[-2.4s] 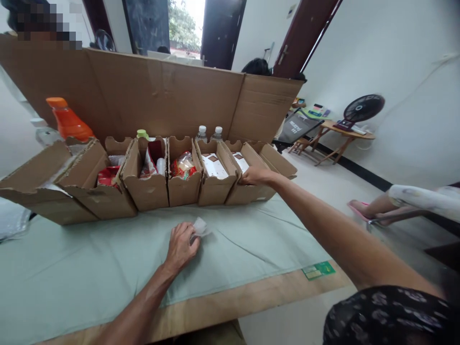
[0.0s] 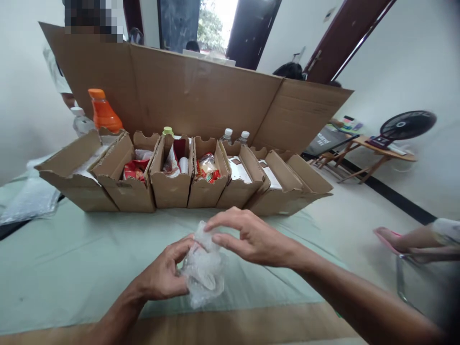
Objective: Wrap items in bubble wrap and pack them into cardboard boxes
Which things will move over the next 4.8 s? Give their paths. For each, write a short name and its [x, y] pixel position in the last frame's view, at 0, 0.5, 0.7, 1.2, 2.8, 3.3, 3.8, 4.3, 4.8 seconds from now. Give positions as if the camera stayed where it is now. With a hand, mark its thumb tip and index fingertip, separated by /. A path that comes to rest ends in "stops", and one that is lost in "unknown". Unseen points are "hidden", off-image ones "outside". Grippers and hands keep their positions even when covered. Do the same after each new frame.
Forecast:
crumpled bubble wrap bundle: [203, 268] [188, 245] [185, 249] [171, 250] [142, 238] [116, 281] [121, 258] [121, 259] [95, 275]
rectangular bubble wrap sheet: [93, 158] [93, 158] [93, 158] [93, 158] [93, 158] [93, 158] [93, 158] [96, 153] [100, 145]
left hand: [198, 278]/[201, 258] [179, 259]/[184, 228] [176, 258]/[183, 243] [167, 267]/[177, 235] [140, 255]/[137, 223] [109, 300]/[112, 252] [111, 287]/[120, 245] [111, 287]/[120, 245] [89, 297]/[93, 254]
right hand: [218, 230]/[209, 229] [210, 182]/[202, 182] [212, 172]/[209, 175] [188, 190]/[182, 196] [135, 140]/[139, 139] [105, 205]/[107, 212] unknown

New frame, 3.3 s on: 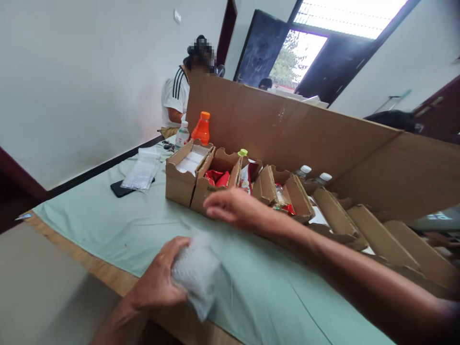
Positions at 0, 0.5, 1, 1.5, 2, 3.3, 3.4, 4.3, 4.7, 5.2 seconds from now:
crumpled bubble wrap bundle: [197, 273] [190, 253] [189, 253] [175, 257] [170, 299] [76, 258] [78, 252] [96, 208] [102, 192] [102, 192]
rectangular bubble wrap sheet: [191, 161] [191, 161] [208, 161] [227, 160] [136, 206] stops
left hand: [185, 287]/[192, 245] [175, 274]/[186, 239] [174, 274]/[186, 239] [169, 275]/[171, 238] [172, 318]/[168, 267] [69, 280]/[70, 241] unknown

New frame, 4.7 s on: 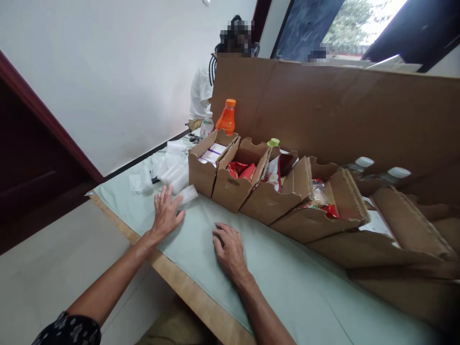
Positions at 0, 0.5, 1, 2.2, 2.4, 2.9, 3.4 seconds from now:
cardboard box with red snack packets: outside outside outside outside outside [364, 321] [387, 316]
left hand: [181, 210]/[182, 199] [145, 203]/[148, 188] [185, 230]/[183, 217] [242, 267]/[240, 250] [249, 275]/[248, 255] unknown
right hand: [217, 238]/[211, 235] [216, 237]/[210, 235] [210, 246]/[209, 240] outside outside outside outside

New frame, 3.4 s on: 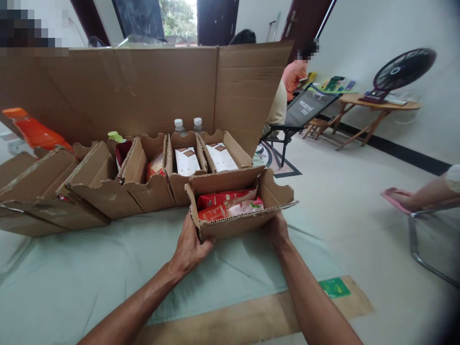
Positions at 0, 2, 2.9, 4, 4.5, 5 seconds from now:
rectangular bubble wrap sheet: hidden [23, 307] [148, 273] [149, 269] [160, 277] [158, 268]
cardboard box with red snack packets: [237, 206] [233, 197] stops
left hand: [210, 235]/[208, 210] outside [74, 294]/[73, 275] [83, 290]/[80, 278] [99, 254]/[106, 249] outside/[134, 321]
right hand: [271, 199]/[261, 194] [153, 305]/[157, 283] [165, 276]/[176, 255] [178, 263]/[180, 247] [161, 319]/[179, 274] [156, 324]/[158, 308]

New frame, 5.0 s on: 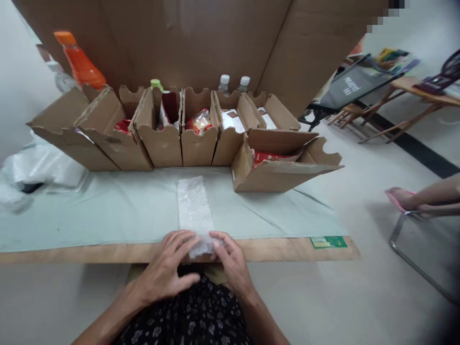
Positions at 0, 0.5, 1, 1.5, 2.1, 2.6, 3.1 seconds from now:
rectangular bubble wrap sheet: [195, 213] [191, 206] [192, 217] [191, 223] [194, 221] [227, 238] [346, 143]
cardboard box with red snack packets: [280, 164] [280, 164] [280, 164] [280, 164] [280, 164] [280, 164] [288, 170]
left hand: [190, 259]/[197, 236] [183, 227]/[187, 209] [180, 234]/[186, 226] [179, 236]/[186, 224] [181, 229]/[181, 218] [218, 236]/[222, 218] [259, 178]/[270, 181]
right hand: [214, 240]/[208, 233] [207, 237]/[198, 227] [203, 230]/[198, 223] [200, 232]/[194, 227] [199, 225]/[195, 220] [233, 236]/[229, 235] [363, 137]/[362, 138]

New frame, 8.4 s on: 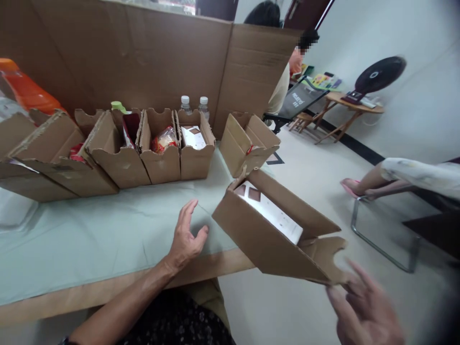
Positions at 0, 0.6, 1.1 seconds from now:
cardboard box with white carton: [277, 230] [197, 185] [206, 173]
left hand: [202, 226]/[197, 201] [165, 207]/[162, 195] [76, 222]/[75, 212]
right hand: [326, 284]/[344, 261] [218, 206]/[222, 199] [209, 230]/[210, 221]

